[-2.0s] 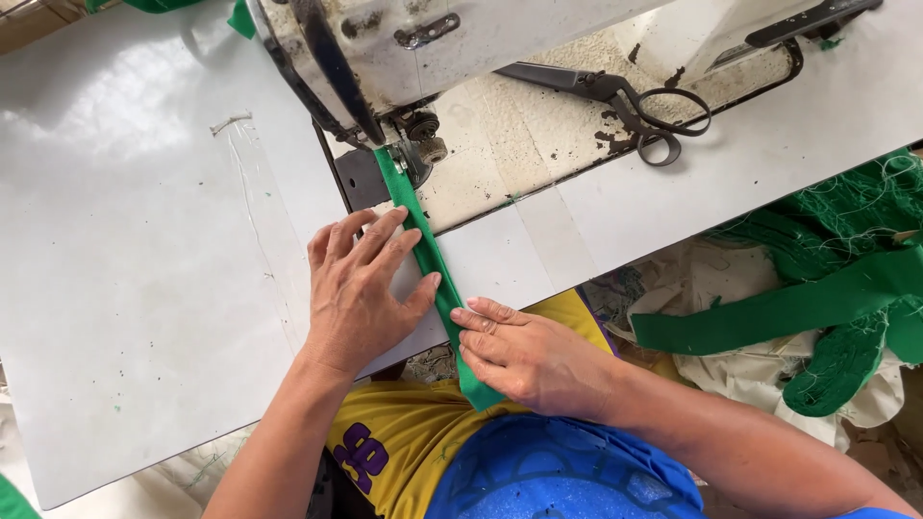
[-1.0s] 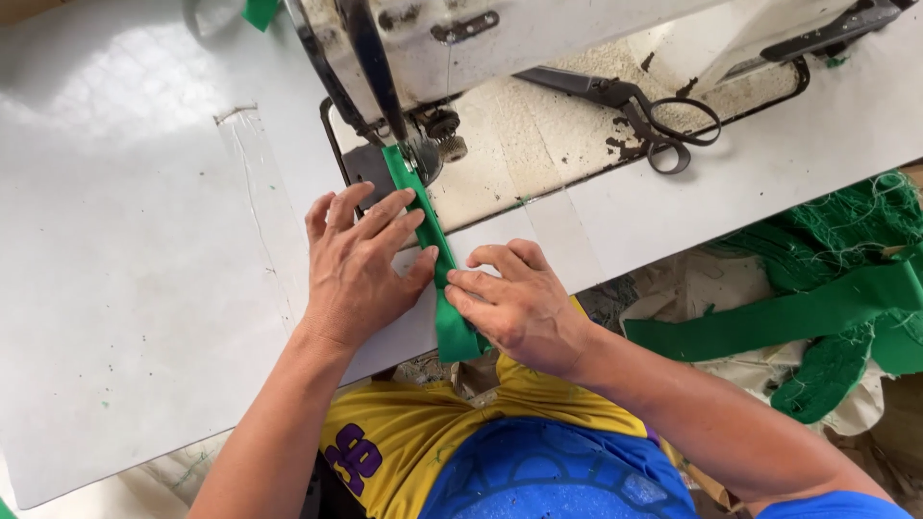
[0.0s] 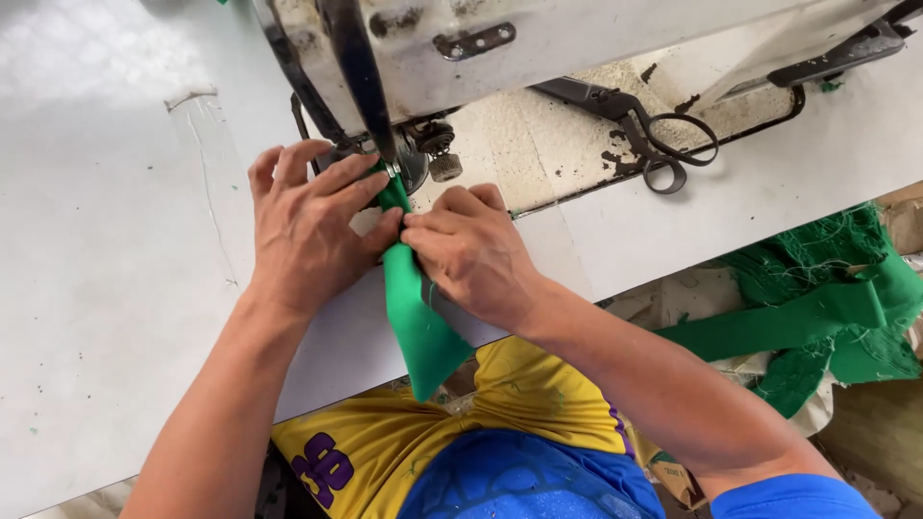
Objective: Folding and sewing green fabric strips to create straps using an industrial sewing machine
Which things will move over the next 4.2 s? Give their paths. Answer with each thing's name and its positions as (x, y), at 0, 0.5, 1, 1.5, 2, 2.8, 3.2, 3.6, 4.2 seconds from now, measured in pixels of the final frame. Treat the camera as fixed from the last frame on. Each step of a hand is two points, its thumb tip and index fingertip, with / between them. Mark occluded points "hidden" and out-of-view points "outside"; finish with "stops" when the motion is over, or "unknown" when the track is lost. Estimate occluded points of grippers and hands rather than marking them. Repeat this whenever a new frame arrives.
green fabric strip: (401, 267) (408, 240) (402, 254) (431, 274) (433, 292) (431, 304) (425, 307) (422, 303) (424, 294)
left hand: (394, 209)/(380, 180) (382, 186)/(367, 154) (421, 332)/(402, 346) (484, 455)/(485, 451) (502, 471)/(498, 502) (471, 485)/(464, 502) (468, 509)/(463, 517) (470, 502)/(468, 517) (488, 506)/(466, 476)
right hand: (406, 237)/(418, 251) (432, 238)/(405, 213) (490, 401)/(505, 335) (510, 418)/(501, 424) (498, 466)/(497, 474) (493, 480)/(509, 499) (482, 513)/(491, 509) (480, 509)/(480, 501) (507, 514)/(472, 500)

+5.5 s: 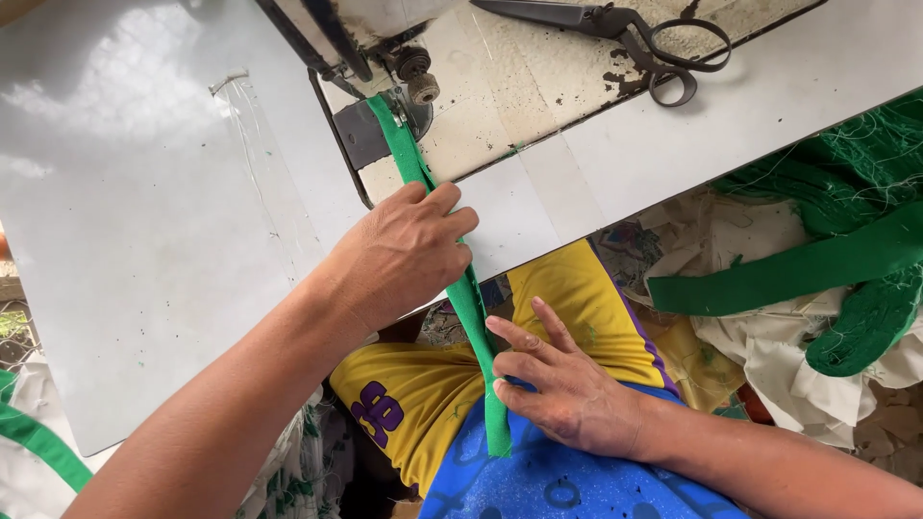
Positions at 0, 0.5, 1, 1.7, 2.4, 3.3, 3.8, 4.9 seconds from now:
green fabric strip: (459, 285) (465, 291) (460, 291) (452, 273) (448, 258) (455, 266) (453, 263) (430, 214)
left hand: (445, 241)/(427, 276) (438, 246)/(424, 276) (439, 247)/(430, 269) (448, 253)/(432, 236) (419, 194)/(426, 193) (428, 204)/(421, 181) (443, 229)/(433, 203) (425, 192)/(417, 167)
right hand: (515, 388)/(503, 390) (511, 399)/(518, 399) (513, 402)/(502, 391) (507, 386)/(500, 388) (502, 386)/(501, 395) (508, 402)/(500, 400) (504, 391)/(496, 391) (466, 283)/(458, 286)

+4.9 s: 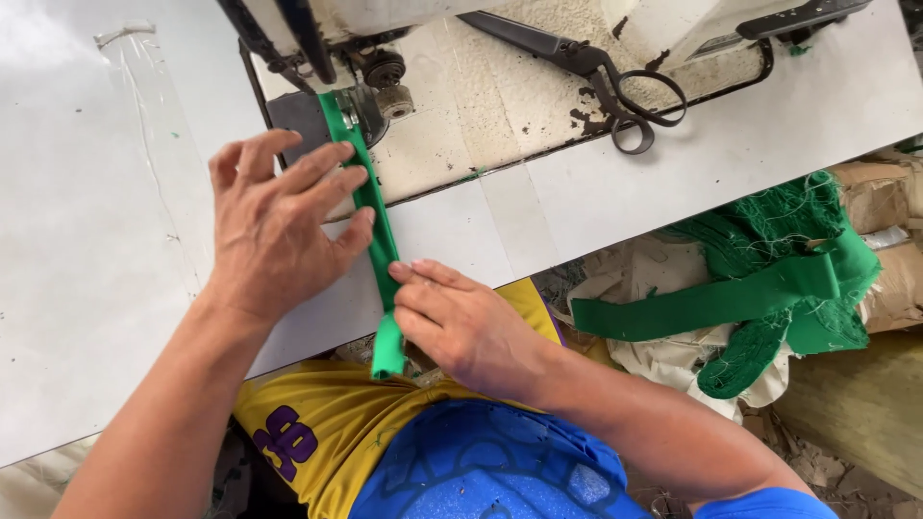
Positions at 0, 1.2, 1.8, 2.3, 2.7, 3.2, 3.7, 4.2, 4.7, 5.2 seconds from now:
green fabric strip: (375, 231) (347, 166) (336, 149) (322, 141) (320, 138) (321, 141) (330, 136) (321, 135) (309, 129) (322, 147)
left hand: (370, 204)/(362, 174) (352, 178)/(345, 153) (332, 179)/(337, 155) (334, 180)/(328, 156) (345, 198)/(344, 169) (312, 202)/(340, 182) (363, 208)/(345, 217) (332, 210)/(339, 177) (297, 193)/(321, 157) (305, 180)/(341, 186)
right hand: (410, 313)/(400, 315) (360, 203)/(372, 207) (350, 163)/(350, 159) (349, 170)/(344, 180) (370, 170)/(349, 176) (388, 185)/(386, 187) (370, 198)/(394, 209) (382, 197)/(360, 195) (353, 187)/(343, 184) (363, 191)/(347, 182)

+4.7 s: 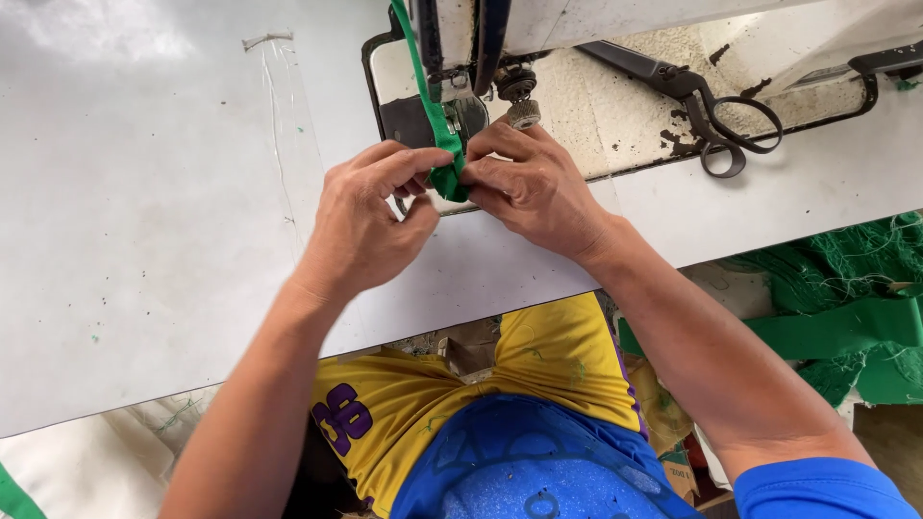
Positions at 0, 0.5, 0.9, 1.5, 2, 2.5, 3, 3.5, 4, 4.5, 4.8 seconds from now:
green fabric strip: (441, 133) (451, 149) (450, 144) (443, 125) (444, 113) (460, 134) (446, 125) (446, 117) (442, 116) (443, 120) (439, 108)
left hand: (419, 188)/(448, 157) (427, 178)/(460, 185) (433, 176)/(440, 176) (428, 186)/(448, 180) (463, 186)/(458, 111) (451, 166)/(445, 101) (459, 180)/(462, 164) (473, 192)/(466, 173) (465, 199)/(471, 187) (452, 203)/(462, 188) (448, 187)/(460, 171)
right hand: (462, 187)/(456, 184) (474, 192)/(462, 182) (479, 170)/(460, 178) (467, 167)/(463, 166) (473, 151)/(479, 159) (474, 158)/(476, 153) (471, 204)/(483, 209) (480, 210)/(475, 207) (478, 209)/(483, 211) (467, 232)/(473, 207) (475, 223)/(477, 185)

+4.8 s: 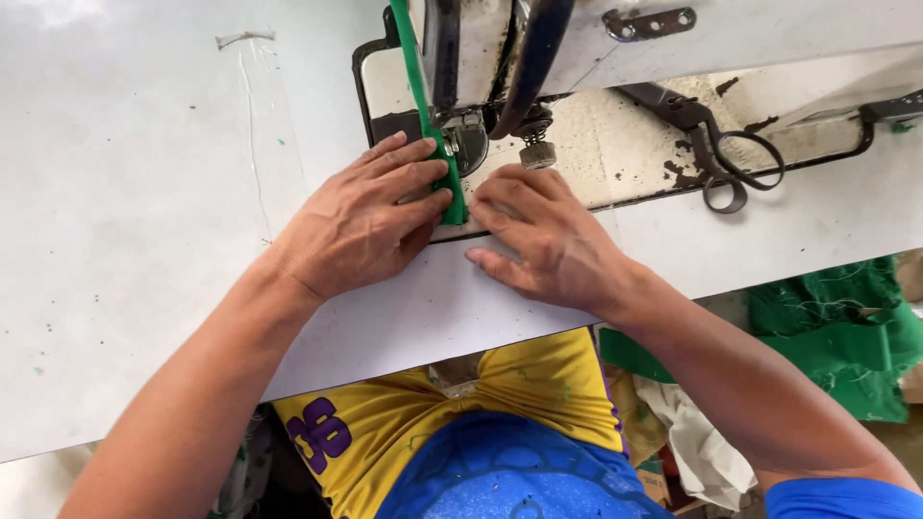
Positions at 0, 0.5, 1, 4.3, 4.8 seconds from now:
green fabric strip: (431, 133) (431, 143) (429, 143) outside outside
green fabric strip: hidden hidden hidden (570, 431) (270, 431)
left hand: (437, 214)/(450, 197) (442, 221)/(452, 204) (428, 221)/(447, 206) (593, 453)/(641, 443) unknown
right hand: (465, 254)/(469, 213) (465, 242)/(467, 214) (457, 244)/(460, 203) (517, 515)/(484, 494) (515, 408)/(467, 375)

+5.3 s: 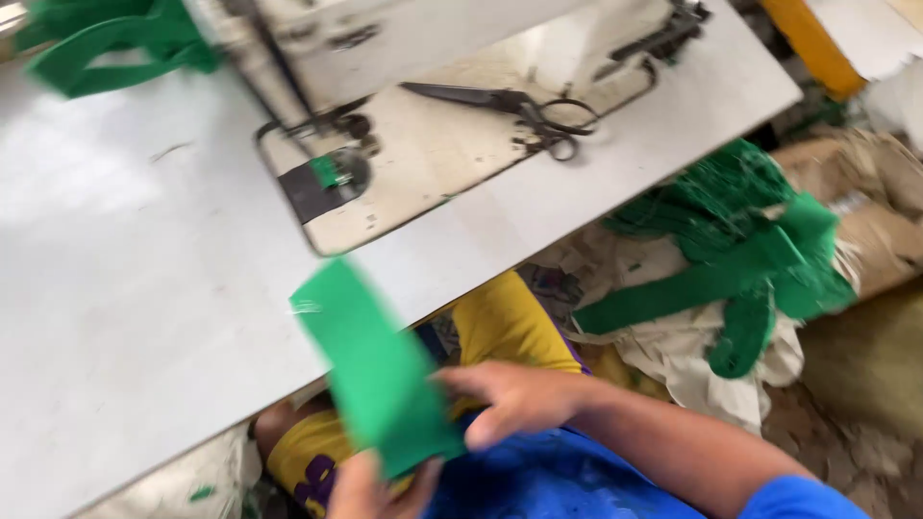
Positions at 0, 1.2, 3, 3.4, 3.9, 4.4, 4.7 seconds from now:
green fabric strip: (378, 368) (469, 404) (535, 344) (463, 358) (436, 352) (391, 348) (382, 324)
left hand: (460, 458)/(462, 459) (484, 402)/(462, 418) (476, 438)/(468, 410) (440, 395)/(437, 396) (403, 384)/(398, 374) (378, 357)/(366, 362) (376, 329)/(364, 333)
right hand: (471, 441)/(416, 398) (469, 430)/(477, 415) (565, 278)/(538, 328) (498, 367)/(490, 350) (464, 323)/(464, 317) (426, 332)/(417, 317) (402, 331)/(403, 316)

